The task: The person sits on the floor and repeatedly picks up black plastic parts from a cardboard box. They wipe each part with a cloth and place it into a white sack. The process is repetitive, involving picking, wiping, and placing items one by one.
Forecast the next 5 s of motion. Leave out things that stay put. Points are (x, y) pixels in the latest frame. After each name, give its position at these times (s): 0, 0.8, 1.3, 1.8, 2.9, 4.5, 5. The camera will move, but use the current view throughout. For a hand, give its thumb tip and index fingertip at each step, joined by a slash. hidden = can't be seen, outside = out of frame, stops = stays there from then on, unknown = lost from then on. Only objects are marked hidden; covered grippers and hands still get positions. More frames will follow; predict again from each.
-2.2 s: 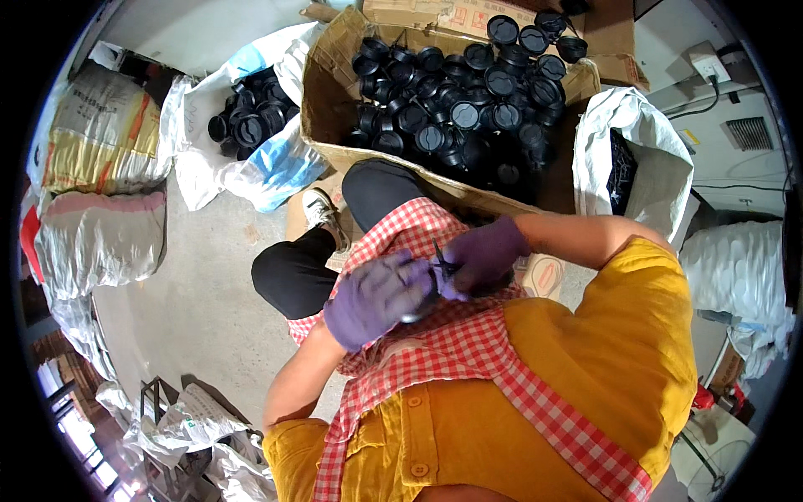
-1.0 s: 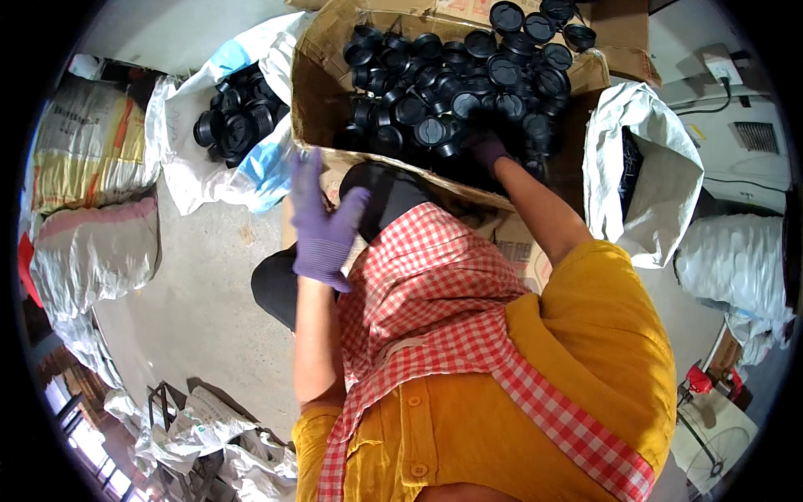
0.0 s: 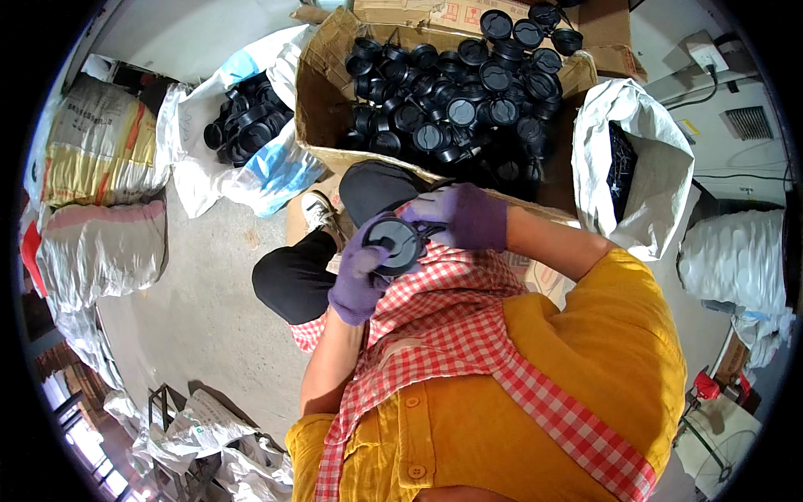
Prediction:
pair of black plastic lids: (395, 245) (427, 306) (218, 337) (406, 222) hidden hidden hidden
bunch of black plastic sprues: (419, 186) (434, 259) (422, 205) (411, 155) hidden hidden hidden
left hand: (383, 254)/(399, 218) (401, 321)/(407, 322) (258, 321)/(252, 300) (393, 228)/(381, 186) (390, 195)/(392, 170) (397, 208)/(408, 166) (336, 182)/(317, 152)
right hand: (427, 240)/(410, 223) (447, 313)/(447, 318) (477, 262)/(483, 264) (388, 154)/(374, 144) (419, 217)/(412, 198) (431, 113)/(427, 106) (430, 150)/(437, 148)

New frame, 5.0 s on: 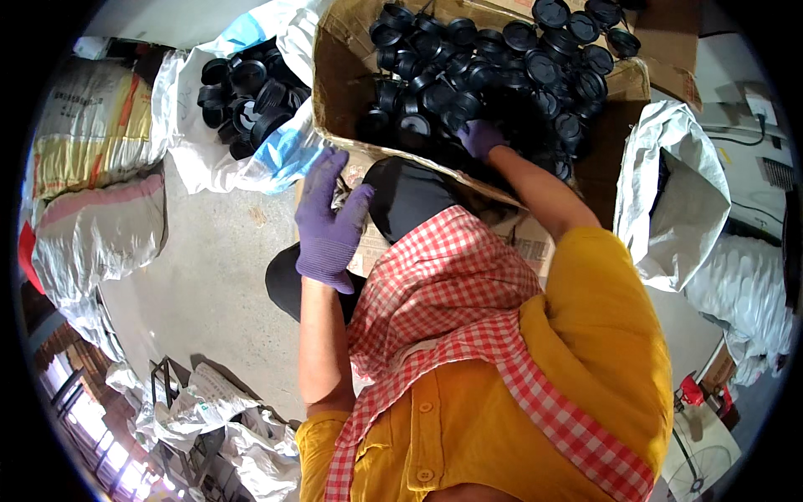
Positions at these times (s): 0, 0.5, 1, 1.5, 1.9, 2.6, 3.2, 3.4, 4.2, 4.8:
pair of black plastic lids: hidden (464, 197) (428, 283) (455, 251) (451, 225) hidden hidden hidden hidden hidden
pair of black plastic lids: hidden hidden hidden hidden hidden hidden (433, 284) (444, 302) (217, 369) (455, 243)
bunch of black plastic sprues: hidden hidden (471, 273) (493, 180) hidden hidden (483, 277) (473, 280) (464, 219) (454, 163)
left hand: (366, 186)/(344, 147) (463, 211)/(446, 169) (423, 299)/(431, 276) (438, 269)/(433, 235) (455, 226)/(448, 200) (399, 205)/(382, 168) (426, 279)/(436, 237) (437, 308)/(443, 272) (245, 357)/(231, 318) (446, 245)/(433, 198)
right hand: (460, 135)/(466, 132) (509, 188)/(503, 172) (479, 297)/(472, 283) (460, 213)/(455, 224) (474, 118)/(467, 112) (515, 110)/(519, 106) (476, 267)/(453, 255) (475, 282)/(458, 268) (526, 281)/(517, 274) (432, 180)/(421, 165)

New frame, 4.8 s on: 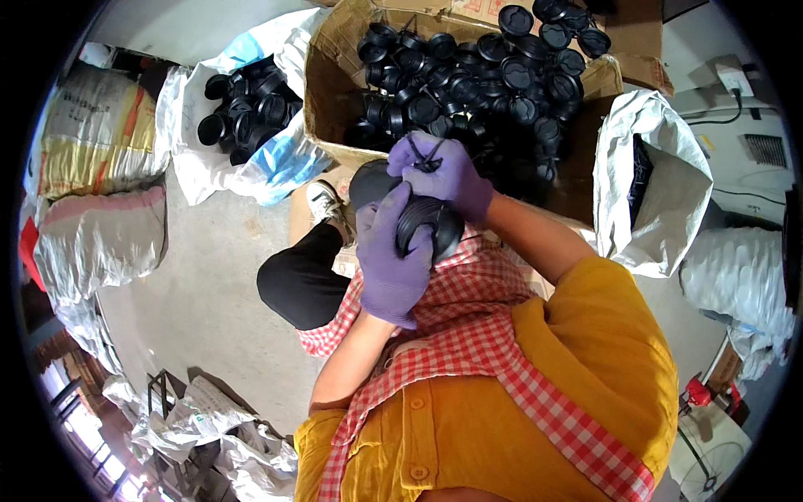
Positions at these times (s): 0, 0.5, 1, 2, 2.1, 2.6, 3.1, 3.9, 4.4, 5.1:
pair of black plastic lids: (428, 230) (229, 158) hidden hidden hidden hidden hidden hidden hidden hidden
pair of black plastic lids: hidden hidden (428, 118) (441, 333) (352, 352) (422, 248) hidden hidden hidden hidden
pair of black plastic lids: hidden hidden hidden hidden hidden hidden hidden hidden (455, 175) (409, 291)
bunch of black plastic sprues: (424, 158) hidden hidden (448, 281) (450, 266) (461, 180) hidden hidden hidden (452, 267)
left hand: (421, 233)/(405, 188) (258, 164)/(206, 137) (361, 185)/(333, 151) (394, 340)/(409, 324) (338, 352)/(338, 325) (424, 259)/(416, 214) (428, 249)/(444, 201) (337, 198)/(319, 171) (422, 197)/(417, 166) (399, 305)/(406, 283)
right hand: (405, 174)/(395, 162) (453, 135)/(458, 128) (444, 149)/(443, 140) (456, 323)/(451, 312) (483, 306)/(479, 299) (418, 203)/(424, 200) (447, 128)/(452, 117) (482, 138)/(490, 131) (520, 152)/(512, 158) (449, 293)/(440, 283)

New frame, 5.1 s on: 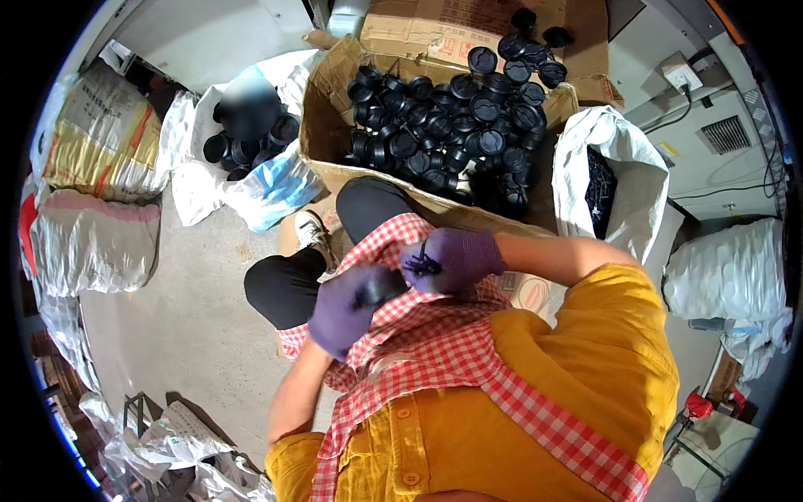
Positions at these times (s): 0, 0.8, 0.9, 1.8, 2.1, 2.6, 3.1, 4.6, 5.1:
pair of black plastic lids: (383, 286) (404, 248) (411, 251) hidden hidden hidden hidden hidden hidden
bunch of black plastic sprues: (422, 264) (438, 191) (427, 186) hidden hidden hidden hidden hidden hidden
left hand: (373, 299)/(380, 278) (408, 262)/(407, 231) (407, 250)/(398, 215) (225, 157)/(190, 167) (285, 159)/(269, 141) (319, 137)/(315, 125) (270, 141)/(259, 137) (196, 178)/(175, 185) (342, 176)/(340, 182)
right hand: (419, 288)/(411, 279) (406, 202)/(407, 198) (404, 197)/(402, 195) (593, 177)/(606, 176) (622, 159)/(625, 160) (349, 104)/(349, 104) (290, 93)/(295, 84) (436, 105)/(441, 94) (547, 72)/(562, 56)

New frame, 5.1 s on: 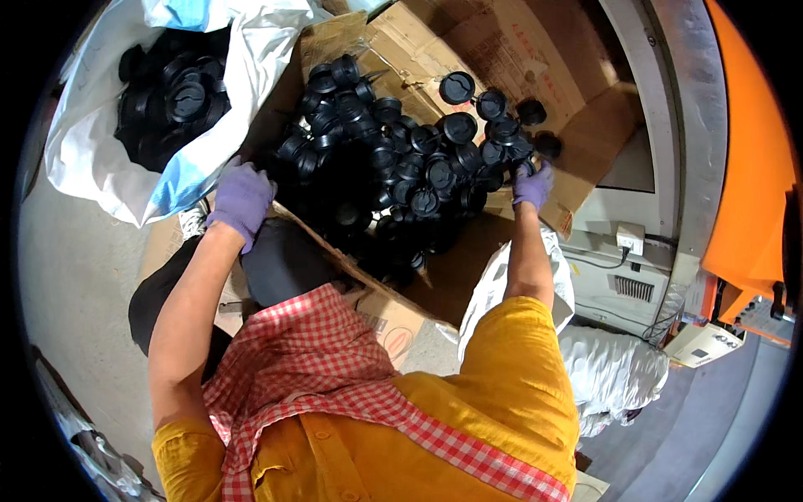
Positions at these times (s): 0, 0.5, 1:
cluster of black plastic lids: (517, 141) (482, 145) hidden
right hand: (521, 167)/(544, 162) (463, 164)/(471, 150) (436, 138)/(442, 131)

